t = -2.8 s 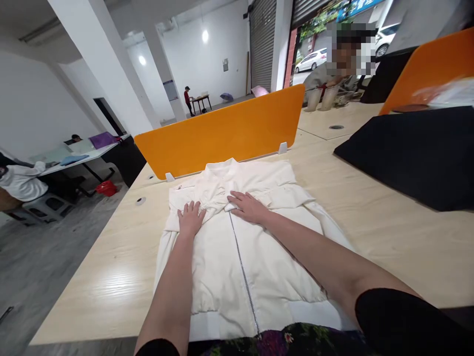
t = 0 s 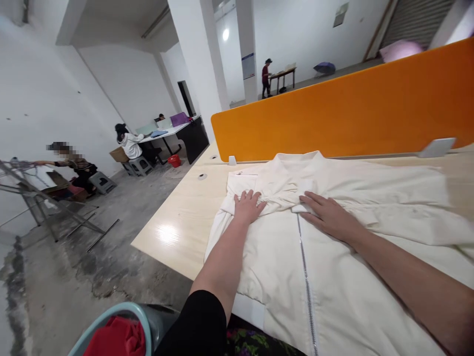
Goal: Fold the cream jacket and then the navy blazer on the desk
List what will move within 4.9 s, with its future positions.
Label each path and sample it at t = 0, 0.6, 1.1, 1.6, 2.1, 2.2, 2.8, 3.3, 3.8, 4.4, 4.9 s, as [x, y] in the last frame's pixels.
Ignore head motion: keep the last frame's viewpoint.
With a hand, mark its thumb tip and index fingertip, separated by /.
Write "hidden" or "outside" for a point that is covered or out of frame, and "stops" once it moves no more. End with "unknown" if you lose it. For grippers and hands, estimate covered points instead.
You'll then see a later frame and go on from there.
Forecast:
cream zip jacket: [308, 252] [308, 252] [304, 249] [304, 251] [296, 241] stops
left hand: [264, 202]/[260, 193] [263, 199]/[258, 190] [264, 198]/[258, 189] [267, 200]/[260, 188] [266, 200]/[259, 189] [266, 199]/[259, 189] [266, 198]/[260, 188] [272, 196]/[270, 184] [273, 200]/[273, 189] [276, 202]/[272, 190] [277, 205]/[274, 193]
right hand: [301, 213]/[298, 198] [307, 201]/[304, 192] [309, 195]/[307, 184] [323, 198]/[321, 189] [296, 206]/[297, 189] [296, 206]/[297, 189] [299, 207]/[299, 189] [301, 203]/[304, 187] [301, 202]/[305, 186] [296, 200]/[299, 184] [298, 201]/[303, 186]

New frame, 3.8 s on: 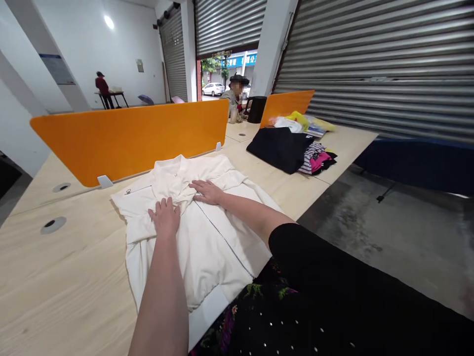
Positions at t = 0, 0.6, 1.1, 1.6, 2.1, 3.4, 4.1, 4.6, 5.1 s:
cream zip jacket: [204, 225] [204, 225] [204, 225] [204, 225] [204, 225] [204, 225] [204, 225] [214, 224] [237, 236]
left hand: [177, 206]/[170, 198] [180, 207]/[170, 199] [181, 208]/[173, 201] [181, 210]/[174, 201] [179, 211]/[171, 203] [176, 214]/[167, 204] [158, 324]/[152, 289] [155, 350]/[167, 316] outside
right hand: [194, 197]/[190, 186] [191, 198]/[186, 185] [192, 198]/[188, 186] [194, 198]/[190, 186] [191, 199]/[187, 186] [217, 202]/[212, 189] [271, 219]/[256, 209] [286, 232]/[273, 223] [317, 208]/[305, 208]

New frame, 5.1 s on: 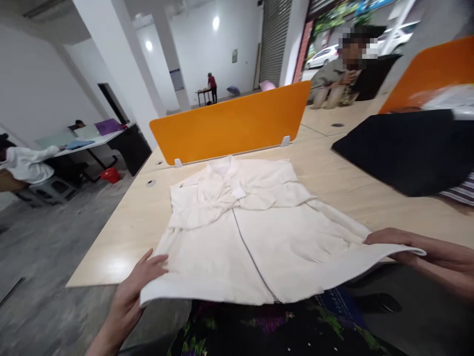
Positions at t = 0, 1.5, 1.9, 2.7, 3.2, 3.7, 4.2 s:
cream zip jacket: [244, 229] [234, 204] [234, 207] [234, 207] [234, 207] [234, 207] [238, 207]
left hand: [155, 291]/[169, 276] [192, 179]/[189, 174] [223, 193]/[218, 186] [186, 193]/[178, 190] [188, 194]/[180, 191] [226, 195]/[221, 186] [236, 202]/[235, 195]
right hand: [390, 249]/[369, 241] [260, 163]/[259, 161] [236, 182]/[236, 179] [226, 192]/[222, 188] [262, 185]/[261, 178] [263, 184]/[260, 178] [298, 185]/[298, 190]

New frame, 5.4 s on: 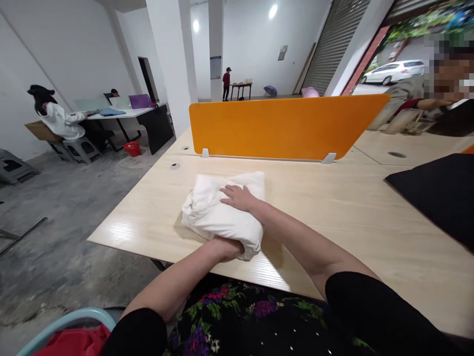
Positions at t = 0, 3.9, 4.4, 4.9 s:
navy blazer: [442, 193] [442, 193] outside [250, 209]
right hand: [221, 197]/[220, 187] [395, 221]/[396, 214] [457, 172]/[456, 172] [280, 259]/[271, 243]

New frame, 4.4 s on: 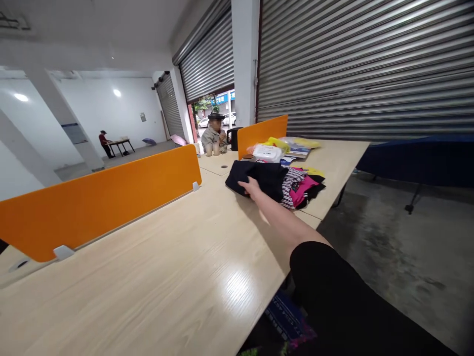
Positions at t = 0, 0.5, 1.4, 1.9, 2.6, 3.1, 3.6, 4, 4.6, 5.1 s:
navy blazer: [256, 179] [163, 284] outside outside [124, 352] outside outside [122, 352] [121, 344] [125, 350]
right hand: [236, 183]/[237, 182] [192, 355]/[179, 339] [200, 317]/[194, 325] [202, 345]/outside [208, 230]/[198, 232] [176, 319]/[166, 314] [230, 235]/[229, 228] [184, 257]/[184, 239] [227, 206]/[225, 206] [189, 334]/[180, 340]

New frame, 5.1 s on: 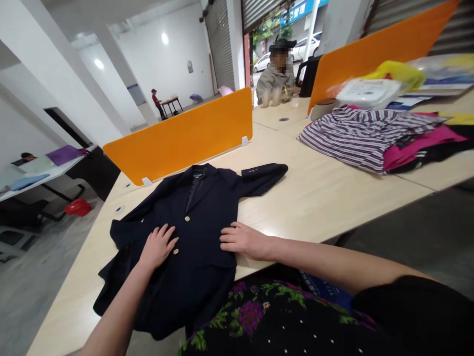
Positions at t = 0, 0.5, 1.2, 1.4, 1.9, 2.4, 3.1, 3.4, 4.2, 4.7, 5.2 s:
navy blazer: [189, 240] [205, 229] [204, 232] [206, 233] [217, 232] [220, 235] [214, 233] [214, 230] [217, 218] stops
left hand: [175, 240]/[175, 229] [142, 242]/[151, 232] [145, 261]/[144, 263] [179, 271]/[181, 264] [172, 251]/[165, 244] [189, 247]/[193, 231] [198, 244]/[194, 228] [197, 243]/[192, 227] [176, 196]/[172, 189] [175, 192]/[169, 188] [199, 210]/[194, 199]
right hand: [232, 242]/[224, 244] [259, 186]/[255, 189] [240, 244]/[240, 247] [240, 239]/[241, 243] [267, 200]/[263, 195] [227, 224]/[230, 219] [206, 202]/[205, 203] [196, 197]/[195, 195] [221, 176]/[222, 171] [220, 172]/[223, 166] [216, 200]/[214, 190]

